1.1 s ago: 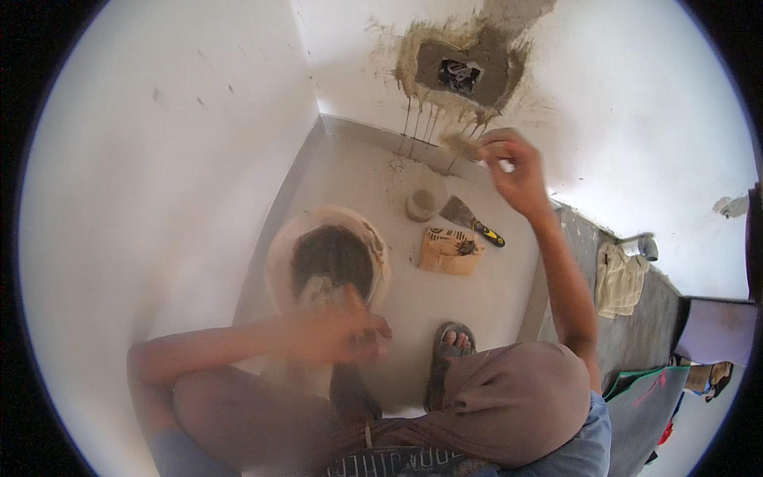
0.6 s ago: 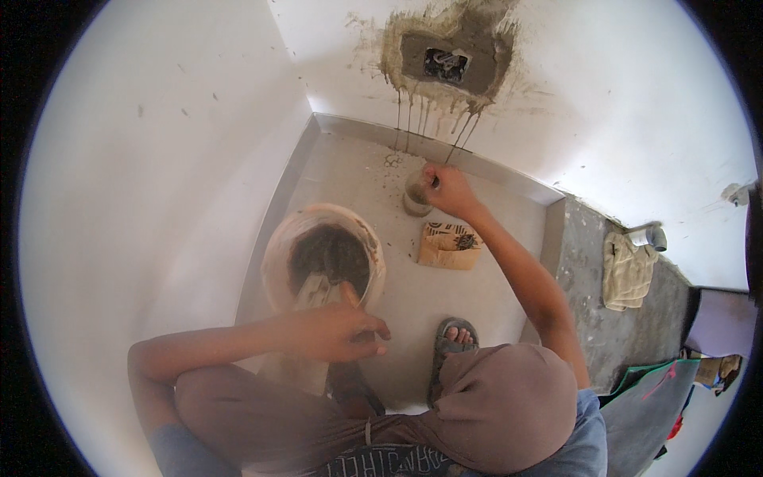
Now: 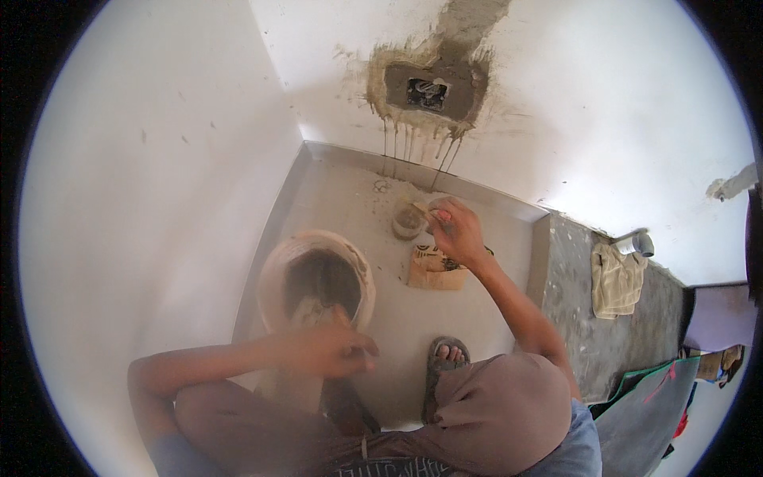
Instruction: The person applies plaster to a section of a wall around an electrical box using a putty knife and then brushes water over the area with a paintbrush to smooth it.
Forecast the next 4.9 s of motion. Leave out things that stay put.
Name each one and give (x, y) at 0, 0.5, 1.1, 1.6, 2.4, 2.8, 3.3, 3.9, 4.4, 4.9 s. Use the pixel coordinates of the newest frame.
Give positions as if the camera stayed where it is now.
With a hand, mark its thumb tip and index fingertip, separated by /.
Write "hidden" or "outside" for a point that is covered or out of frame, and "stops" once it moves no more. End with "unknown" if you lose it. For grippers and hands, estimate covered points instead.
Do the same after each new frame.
wooden paintbrush with red tip: (430, 213) (494, 125) (472, 87) (484, 80) (469, 140) (445, 131) (497, 69) (442, 92) (484, 50) (486, 61)
left hand: (369, 368)/(371, 354) (370, 371)/(372, 358) (370, 375)/(370, 361) (375, 375)/(376, 364) stops
right hand: (434, 220)/(433, 212) (502, 137)/(502, 125) (481, 93)/(479, 78) (500, 83)/(500, 74) (464, 154)/(461, 146) (455, 142)/(449, 131) (507, 76)/(505, 59) (457, 110)/(447, 100) (489, 53)/(486, 47) (485, 90)/(479, 71)

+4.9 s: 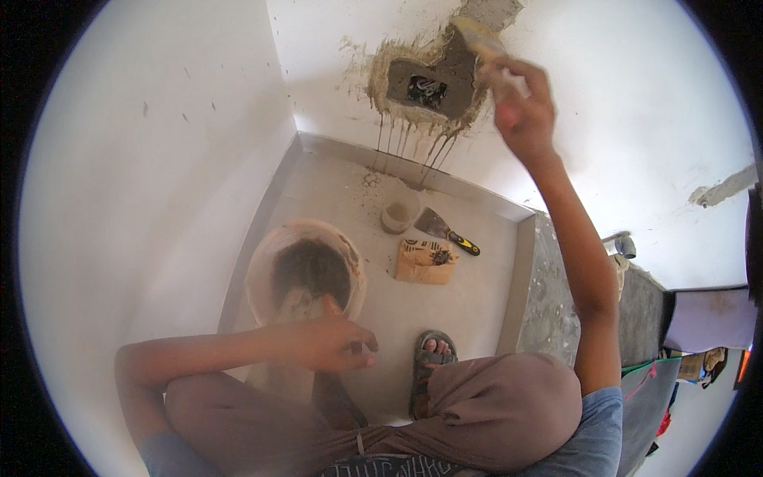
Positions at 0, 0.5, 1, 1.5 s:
wooden paintbrush with red tip: (491, 62) (479, 121) (362, 214) (442, 160)
left hand: (371, 364)/(370, 349) (374, 360)/(373, 343) (235, 214)/(240, 207) (208, 304)/(212, 297)
right hand: (488, 88)/(485, 70) (476, 156)/(461, 137) (365, 224)/(355, 205) (451, 149)/(450, 139)

